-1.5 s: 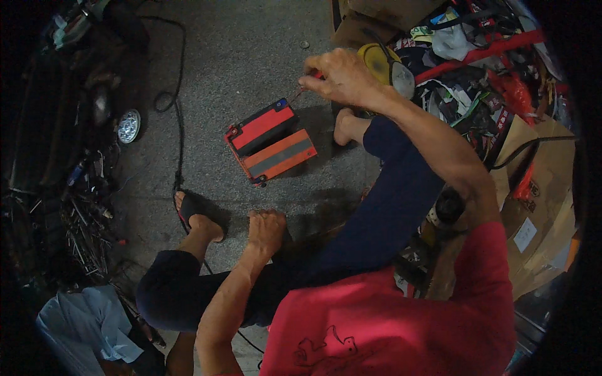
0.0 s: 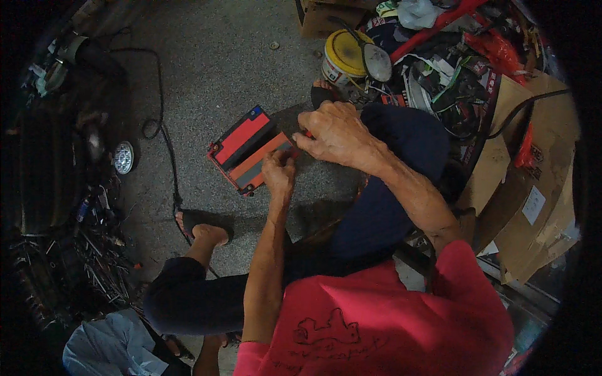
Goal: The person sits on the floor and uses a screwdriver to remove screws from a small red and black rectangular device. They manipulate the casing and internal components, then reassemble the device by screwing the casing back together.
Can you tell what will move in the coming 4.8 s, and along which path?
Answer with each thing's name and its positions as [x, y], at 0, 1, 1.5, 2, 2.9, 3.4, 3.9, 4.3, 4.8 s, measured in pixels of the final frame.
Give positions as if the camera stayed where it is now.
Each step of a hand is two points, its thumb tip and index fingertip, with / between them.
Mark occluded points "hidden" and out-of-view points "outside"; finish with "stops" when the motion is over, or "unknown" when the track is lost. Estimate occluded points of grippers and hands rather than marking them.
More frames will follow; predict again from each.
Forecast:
left hand: [290, 158]/[288, 152] [290, 159]/[287, 153] [294, 157]/[288, 149] [294, 157]/[288, 150] [293, 157]/[289, 152] [294, 155]/[289, 150] [294, 157]/[291, 151] [293, 158]/[289, 151] [302, 188]/[300, 190]
right hand: [299, 137]/[312, 129] [291, 144]/[300, 132] [285, 153]/[290, 139] [289, 151]/[291, 132] [290, 149]/[295, 129] [285, 148]/[293, 131] [291, 144]/[298, 130] [288, 147]/[297, 132] [301, 142]/[305, 126]

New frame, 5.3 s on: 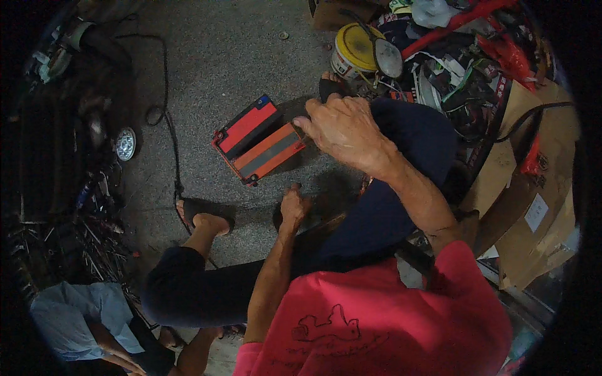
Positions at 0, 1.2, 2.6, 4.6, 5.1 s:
red-handled screwdriver: [307, 138] [300, 139] [301, 135] hidden [290, 94]
left hand: [305, 197]/[297, 184] [274, 257]/[275, 249] [265, 249]/[268, 237] [296, 149]/[292, 146] [299, 187]/[300, 189]
right hand: [309, 131]/[315, 115] [303, 139]/[302, 126] [311, 139]/[307, 122] [319, 125]/[311, 111] [301, 90]/[305, 82]

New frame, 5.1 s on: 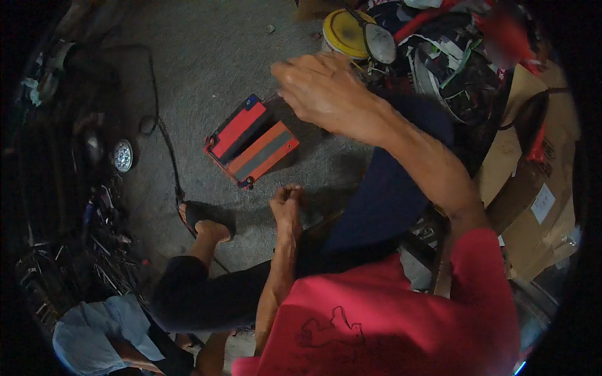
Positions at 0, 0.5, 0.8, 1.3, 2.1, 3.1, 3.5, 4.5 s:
red-handled screwdriver: [274, 97] [263, 85] [265, 83] [266, 85] [276, 95] [278, 94] [277, 94] [269, 89]
left hand: [297, 185]/[299, 187] [307, 188]/[309, 192] [309, 188]/[309, 191] [309, 188]/[310, 190] [309, 187]/[310, 189] [308, 187]/[308, 190] [306, 187]/[308, 191] [253, 108]/[247, 105]
right hand: [285, 91]/[288, 82] [269, 87]/[276, 79] [269, 87]/[276, 78] [273, 87]/[277, 77] [287, 97]/[297, 91] [286, 95]/[296, 91] [285, 96]/[297, 93] [280, 89]/[288, 89]

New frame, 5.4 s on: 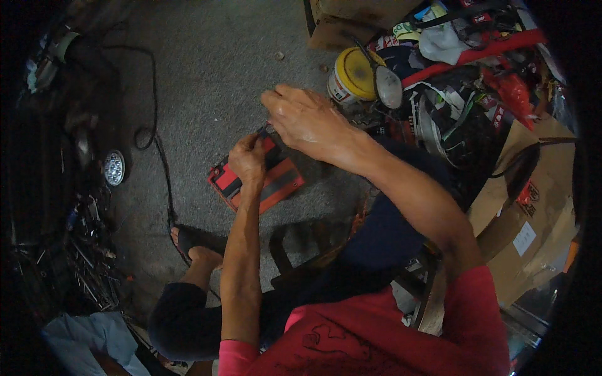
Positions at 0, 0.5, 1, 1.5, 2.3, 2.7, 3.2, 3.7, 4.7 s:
left hand: [258, 139]/[254, 134] [280, 215]/[279, 211] [286, 220]/[285, 215] [269, 186]/[266, 186] [271, 190]/[270, 181] [270, 190]/[268, 180] [271, 193]/[266, 183] [274, 196]/[262, 186] [208, 263]/[204, 238]
right hand: [274, 120]/[275, 109] [254, 123]/[260, 109] [257, 112]/[260, 104] [266, 114]/[260, 108] [265, 118]/[258, 110] [262, 119]/[256, 105] [257, 123]/[247, 103] [262, 125]/[251, 107] [261, 115]/[261, 99]

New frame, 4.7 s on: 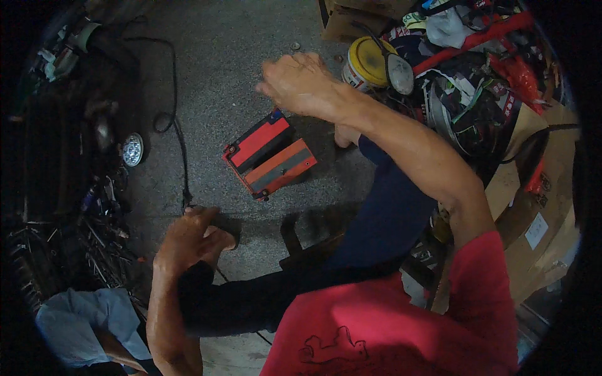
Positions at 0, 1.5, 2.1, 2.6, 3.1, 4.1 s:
left hand: [216, 236]/[214, 211] [226, 243]/[220, 230] stops

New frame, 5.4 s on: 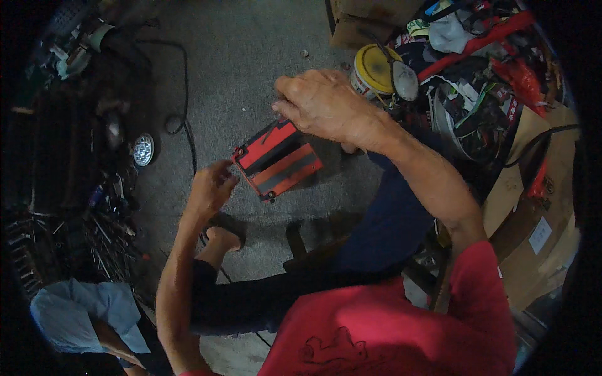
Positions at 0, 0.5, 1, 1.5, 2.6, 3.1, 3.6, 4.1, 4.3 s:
red-handled screwdriver: [277, 123] [273, 121] [292, 93] [289, 103] [272, 121] [238, 148] [232, 150] stops
left hand: [235, 178]/[229, 160] [253, 153]/[255, 144] [266, 148]/[261, 144] [268, 144]/[264, 141] [239, 148]/[227, 141] [244, 155]/[238, 150] stops
right hand: [276, 104]/[291, 98] [275, 105]/[291, 101] [296, 78]/[314, 77] [297, 95]/[315, 90] [280, 106]/[292, 95] [243, 141]/[256, 129] [234, 144]/[244, 131] [245, 143]/[245, 134] [244, 145]/[242, 134]

